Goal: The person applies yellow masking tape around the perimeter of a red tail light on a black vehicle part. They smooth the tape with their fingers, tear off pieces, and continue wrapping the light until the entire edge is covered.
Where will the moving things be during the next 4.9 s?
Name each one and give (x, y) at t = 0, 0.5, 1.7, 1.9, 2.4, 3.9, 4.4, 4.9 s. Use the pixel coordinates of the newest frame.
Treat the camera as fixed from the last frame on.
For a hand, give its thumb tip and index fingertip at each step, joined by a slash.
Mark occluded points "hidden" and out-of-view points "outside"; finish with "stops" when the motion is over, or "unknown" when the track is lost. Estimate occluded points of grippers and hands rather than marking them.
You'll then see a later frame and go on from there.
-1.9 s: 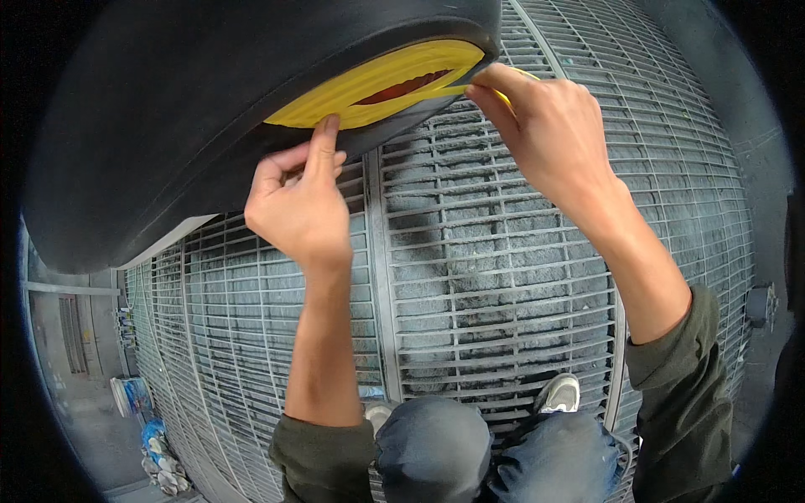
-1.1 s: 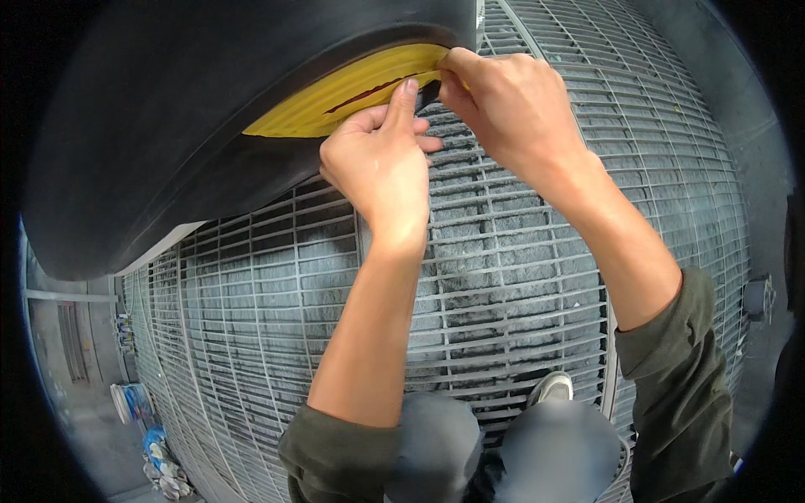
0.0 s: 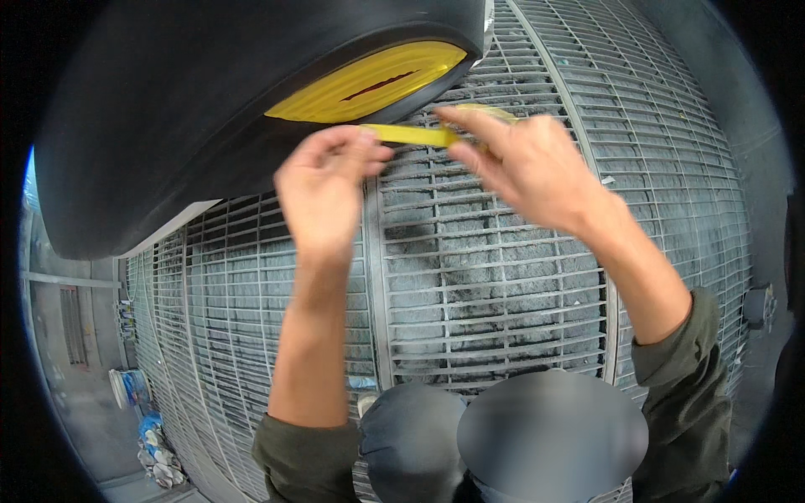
roll of yellow masking tape: (484, 119) (495, 81) (539, 140) (530, 180) (516, 227) (502, 274) (478, 295) (476, 298)
left hand: (370, 131)/(368, 131) (325, 107)/(325, 124) (435, 57)/(436, 88) (471, 103)/(448, 108) (425, 160)/(452, 81) (375, 158)/(399, 84) (309, 153)/(304, 94) (387, 120)/(396, 46)
right hand: (462, 147)/(442, 102) (465, 74)/(474, 70) (546, 103)/(532, 108) (536, 148)/(520, 153) (522, 206)/(509, 212) (509, 256)/(497, 262) (484, 279)/(473, 286) (481, 284)/(470, 289)

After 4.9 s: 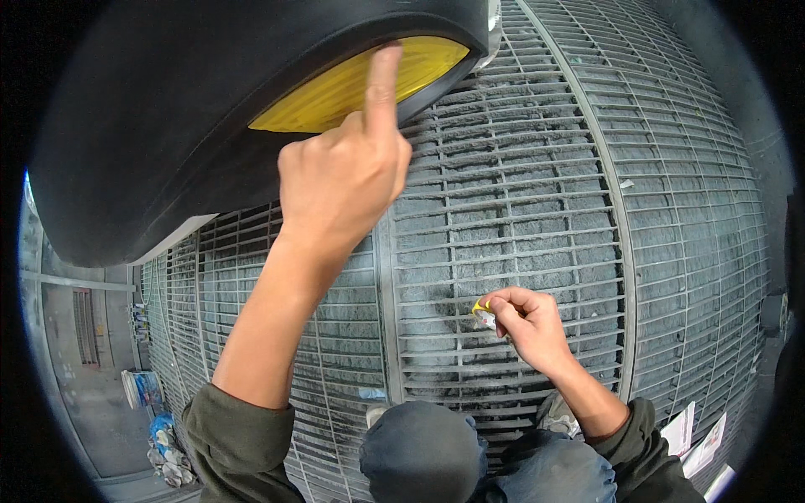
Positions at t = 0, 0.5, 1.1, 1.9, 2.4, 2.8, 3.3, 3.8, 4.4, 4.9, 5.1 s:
roll of yellow masking tape: (485, 314) (489, 317) (478, 324) (495, 320) (543, 316) (568, 324) (554, 321) (540, 320) (539, 317) (529, 324) (544, 319)
left hand: (383, 126)/(386, 45) (310, 171)/(288, 96) (327, 158)/(294, 90) (314, 175)/(255, 131) (375, 150)/(311, 130) (484, 112)/(413, 114) (458, 121)/(450, 101) (462, 83)/(468, 54) (468, 140)/(474, 71) (409, 101)/(447, 53) (379, 131)/(410, 44)
right hand: (490, 300)/(479, 304) (496, 300)/(486, 308) (484, 309)/(475, 316) (501, 304)/(491, 311) (549, 298)/(538, 305) (572, 301)/(559, 307) (561, 305)/(549, 310) (549, 304)/(536, 309) (548, 301)/(535, 307) (538, 308)/(524, 314) (553, 304)/(539, 310)

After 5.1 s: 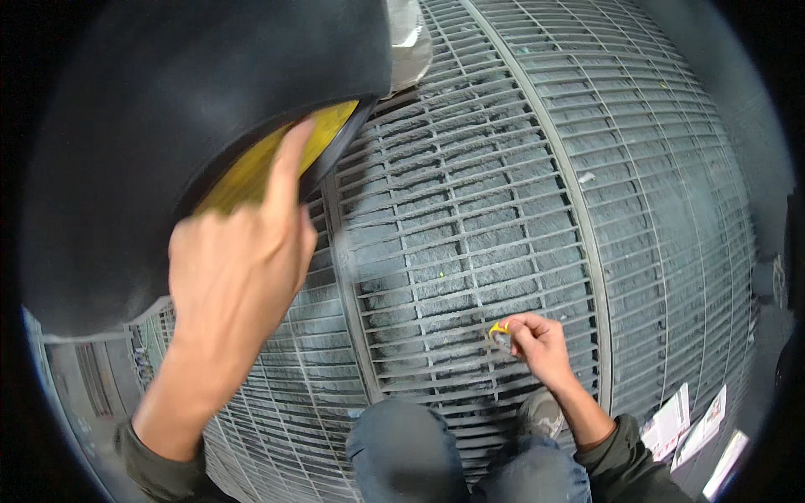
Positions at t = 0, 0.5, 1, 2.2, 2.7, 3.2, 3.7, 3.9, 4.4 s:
roll of yellow masking tape: (502, 336) (572, 482) outside (102, 401) (101, 357) (136, 333) (138, 336) (136, 340) (134, 344)
left hand: (283, 217)/(288, 126) outside/(249, 462) outside (102, 408)/(111, 403) (102, 357)/(106, 358) (133, 329)/(136, 328) (136, 332)/(136, 324) (134, 338)/(132, 324) (133, 341)/(129, 327)
right hand: (509, 321)/(497, 327) (587, 473)/(566, 458) outside (97, 401)/(102, 389) (98, 357)/(103, 344) (135, 334)/(141, 328) (136, 335)/(140, 335) (135, 340)/(138, 341) (132, 344)/(135, 345)

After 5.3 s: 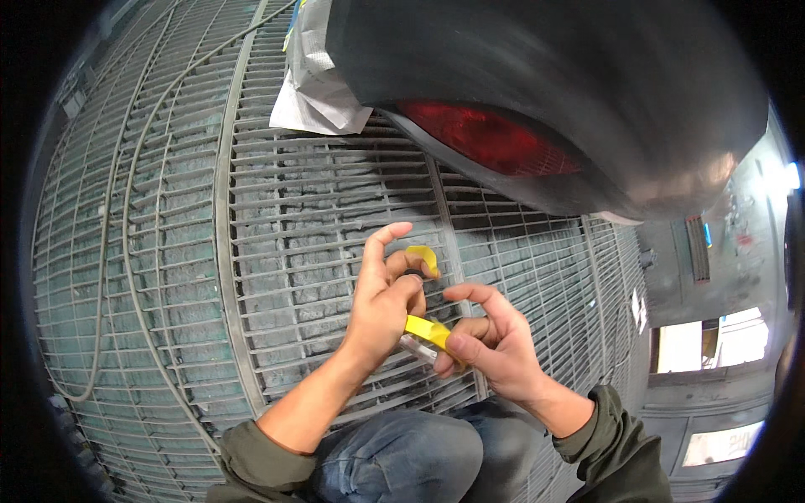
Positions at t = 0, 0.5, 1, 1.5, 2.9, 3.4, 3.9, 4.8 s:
roll of yellow masking tape: (425, 338) (421, 322) (423, 276) (414, 229) (418, 213) (422, 212) (420, 212) hidden
short piece of yellow tape: (424, 258) (445, 258) (453, 201) (440, 118) (429, 110) stops
left hand: (413, 285)/(407, 227) (408, 272)/(423, 216) (415, 203)/(428, 204) (401, 179)/(398, 149) (408, 168)/(403, 116) (409, 167)/(406, 110) stops
right hand: (455, 332)/(441, 297) (452, 256)/(460, 255) (453, 210)/(459, 198) (443, 135)/(449, 124) (433, 129)/(437, 116) (433, 127)/(438, 115) (441, 122)/(434, 117) (427, 142)/(451, 130)

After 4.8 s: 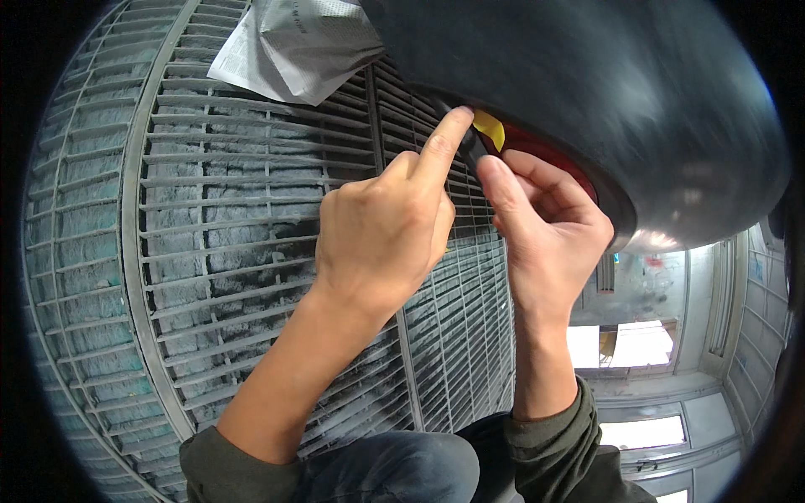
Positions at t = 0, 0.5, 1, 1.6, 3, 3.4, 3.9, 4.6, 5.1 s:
roll of yellow masking tape: hidden hidden hidden (437, 258) (452, 244) hidden hidden hidden hidden
left hand: (433, 187)/(460, 109) (430, 189)/(457, 107) (439, 192)/(467, 109) (415, 194)/(436, 121) (433, 184)/(457, 105) (428, 183)/(456, 106) (445, 188)/(473, 110) (477, 205)/(494, 116) (461, 214)/(491, 125)
right hand: (488, 166)/(506, 156) (514, 139)/(505, 144) (517, 137)/(506, 146) (506, 146)/(504, 153) (508, 138)/(504, 146) (512, 138)/(503, 148) (513, 135)/(505, 148) (598, 247)/(599, 230) (589, 311)/(589, 295)

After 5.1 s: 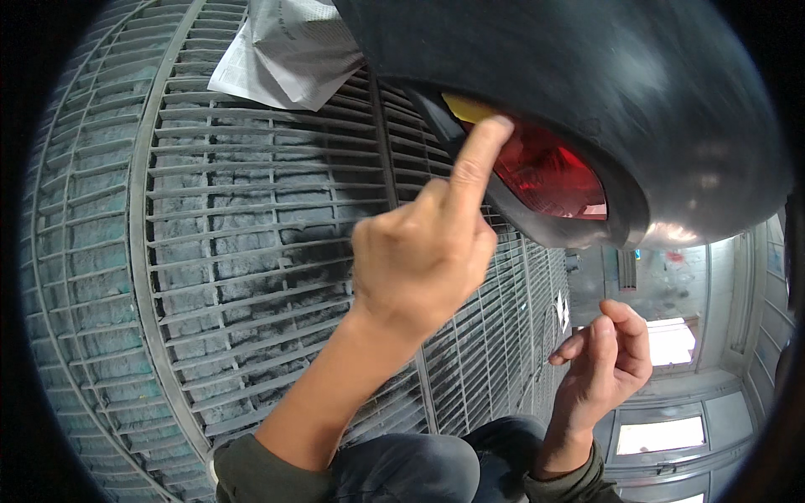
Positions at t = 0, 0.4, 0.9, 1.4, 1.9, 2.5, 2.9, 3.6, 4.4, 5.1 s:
roll of yellow masking tape: hidden (483, 261) (507, 284) (528, 306) (547, 326) (617, 301) (669, 280) (665, 295) (662, 289) (657, 290)
short piece of yellow tape: (469, 109) (480, 110) (487, 116) (476, 111) (470, 112) (470, 112) hidden hidden hidden hidden
left hand: (457, 213)/(479, 114) (452, 195)/(421, 95) (474, 221)/(441, 113) (494, 234)/(485, 132) (447, 222)/(457, 213) (445, 145)/(432, 145) (472, 109)/(460, 112) (471, 102)/(458, 108) (471, 108)/(444, 111) (447, 164)/(462, 110)
right hand: (602, 317)/(602, 298) (616, 333)/(612, 314) (607, 324)/(603, 308) (603, 322)/(599, 308) (546, 323)/(529, 315) (620, 291)/(604, 282) (698, 243)/(676, 253) (699, 260)/(682, 271) (698, 251)/(681, 262) (696, 244)/(673, 257)

